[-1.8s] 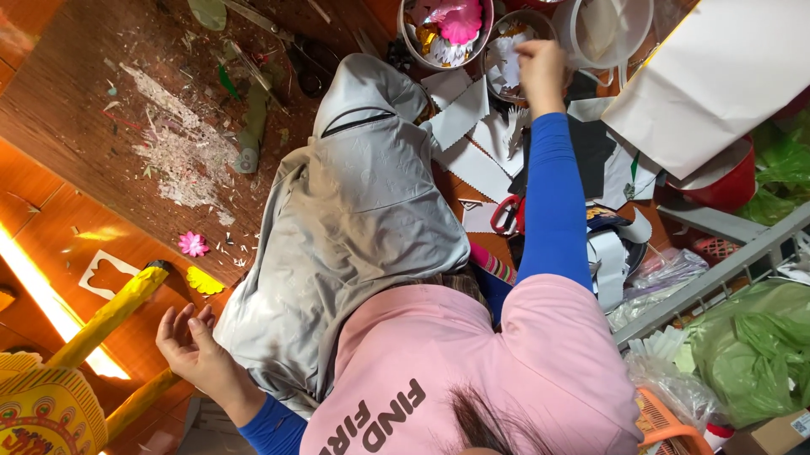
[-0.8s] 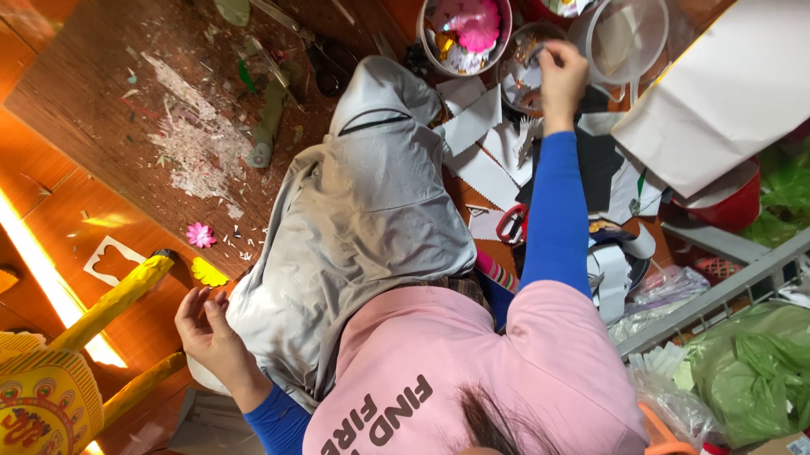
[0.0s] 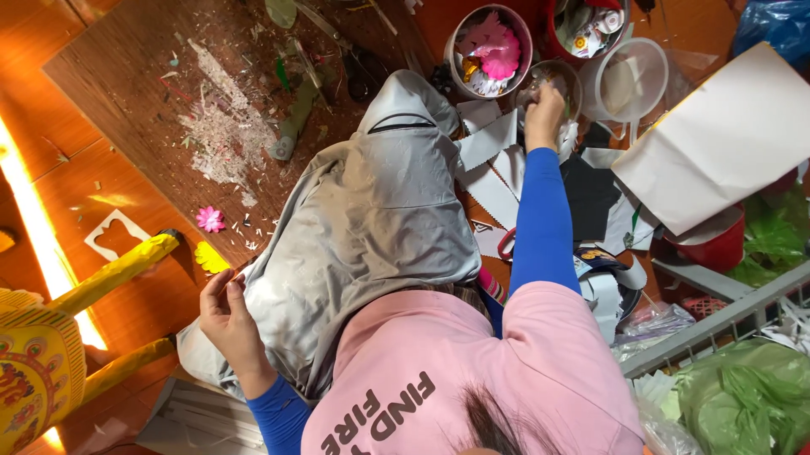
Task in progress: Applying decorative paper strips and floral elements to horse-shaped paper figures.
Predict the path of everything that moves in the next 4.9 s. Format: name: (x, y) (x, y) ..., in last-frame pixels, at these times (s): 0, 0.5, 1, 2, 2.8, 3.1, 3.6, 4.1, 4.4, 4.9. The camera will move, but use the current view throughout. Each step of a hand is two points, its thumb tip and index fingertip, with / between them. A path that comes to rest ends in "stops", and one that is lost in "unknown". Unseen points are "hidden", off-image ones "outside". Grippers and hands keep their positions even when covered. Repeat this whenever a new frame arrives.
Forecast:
paper eye cutout: hidden (390, 131) (125, 393) outside outside outside outside hidden hidden hidden
paper eye cutout: hidden hidden (149, 302) outside outside outside outside hidden hidden hidden
left hand: (231, 282)/(227, 272) (257, 254)/(249, 240) (119, 394)/(118, 385) outside outside outside outside outside outside (214, 302)/(211, 288)
right hand: (537, 100)/(540, 92) (393, 129)/(393, 111) (152, 299)/(145, 298) outside outside outside outside outside (120, 159)/(108, 153) (538, 91)/(534, 95)

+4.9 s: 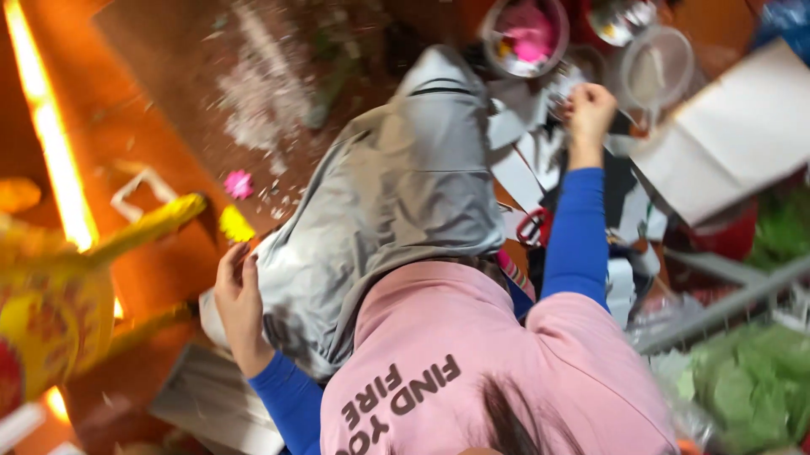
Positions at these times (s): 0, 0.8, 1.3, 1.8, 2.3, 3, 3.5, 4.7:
white jagged paper cutout: hidden (581, 140) (581, 140) (582, 141) (581, 140) (593, 118) (207, 251) hidden
left hand: (248, 259)/(245, 246) (273, 254)/(268, 240) (279, 251)/(277, 238) (283, 254)/(279, 241) (282, 250)/(278, 236) (282, 245)/(278, 232) (237, 243)/(214, 212) outside
right hand: (575, 85)/(571, 89) (531, 78)/(529, 78) (539, 160)/(555, 169) (569, 150)/(573, 155) (572, 147)/(577, 151) (583, 118)/(585, 119) (273, 232)/(253, 227) unknown

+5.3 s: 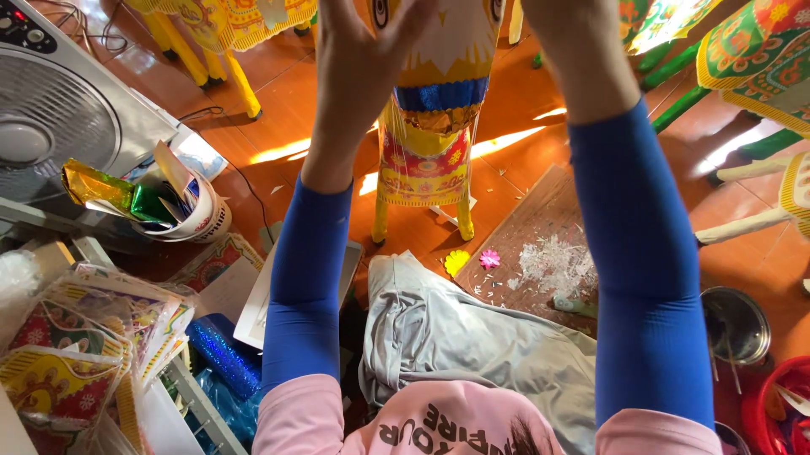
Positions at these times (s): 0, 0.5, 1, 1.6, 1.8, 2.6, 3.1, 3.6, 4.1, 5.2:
white jagged paper cutout: (460, 37) (452, 31) (446, 28) (439, 36) stops

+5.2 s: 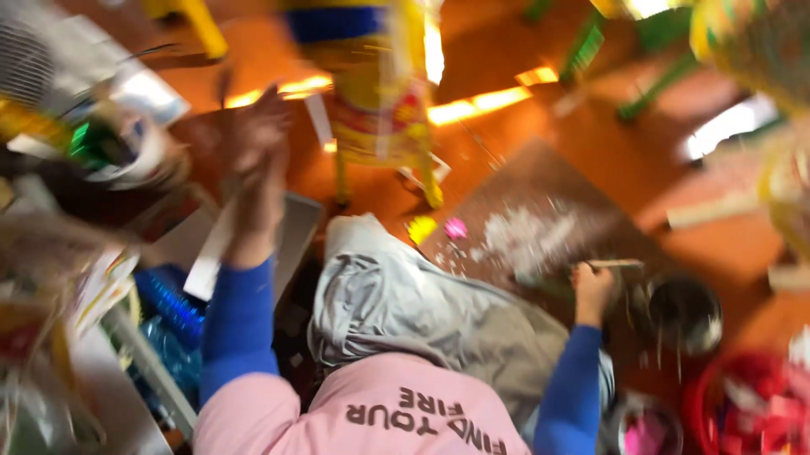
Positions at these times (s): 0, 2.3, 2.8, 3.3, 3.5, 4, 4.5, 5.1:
small thin craft tool: (614, 263) hidden hidden hidden hidden (568, 305) (583, 317) (574, 306)
left hand: (275, 143)/(274, 102) (358, 84)/(325, 2) (358, 85)/outside (320, 137)/(315, 95) (372, 226)/(376, 218) (425, 366)/(414, 370) (431, 334)/(427, 344) (439, 320)/(440, 322)

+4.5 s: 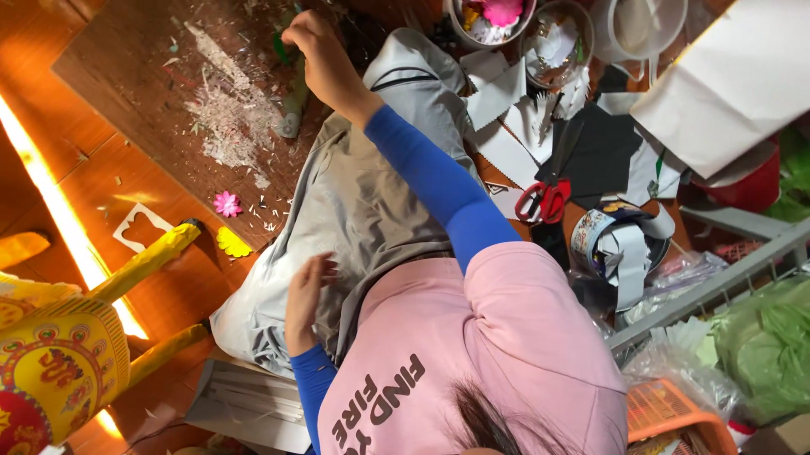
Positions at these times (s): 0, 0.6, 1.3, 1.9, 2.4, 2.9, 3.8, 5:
small thin craft tool: (299, 9) (283, 15) stops
green folded paper ear: hidden hidden hidden hidden hidden outside outside (274, 266)
left hand: (323, 261)/(338, 257) (306, 254)/(312, 244) (278, 254)/(286, 269) (277, 250)/(283, 265) (278, 244)/(283, 258) (279, 242)/(285, 256) (281, 245)/(285, 258) (287, 283)/(274, 258)
right hand: (308, 49)/(286, 36) (470, 60)/(475, 60) outside outside outside outside outside (268, 215)/(268, 215)

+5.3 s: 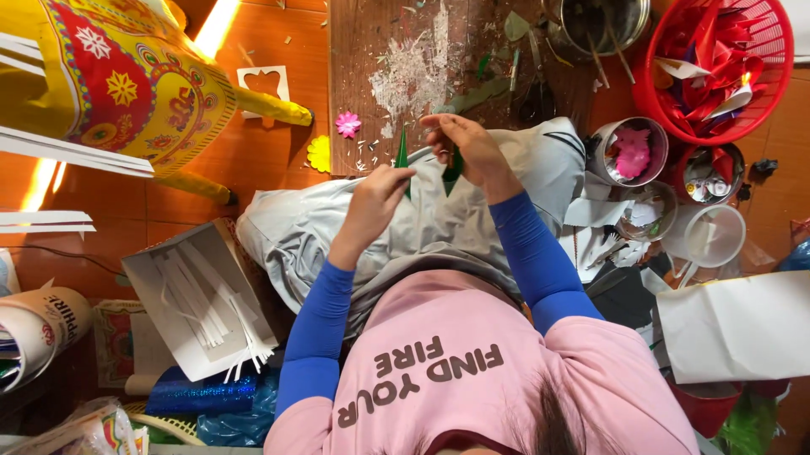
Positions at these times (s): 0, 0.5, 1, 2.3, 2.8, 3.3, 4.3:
green folded paper ear: (402, 157) (416, 152) (406, 168) (312, 113) (285, 123) (281, 125) (275, 122)
green folded paper ear: (452, 167) (436, 166) (417, 171) (332, 117) (306, 128) (298, 129) (309, 130)
long wooden glue stick: (595, 57) (595, 57) hidden (470, 124) (386, 138) (392, 137) (395, 137)
left hand: (410, 188)/(415, 175) (438, 195)/(437, 173) (425, 198)/(415, 193) (338, 128)/(345, 122) (313, 137)/(328, 145) (303, 144)/(321, 146) (312, 148)/(317, 166)
right hand: (444, 118)/(425, 121) (434, 123)/(414, 128) (588, 57)/(588, 53) (500, 138)/(485, 120) (440, 153)/(426, 136) (443, 148)/(431, 135) (452, 150)/(441, 142)

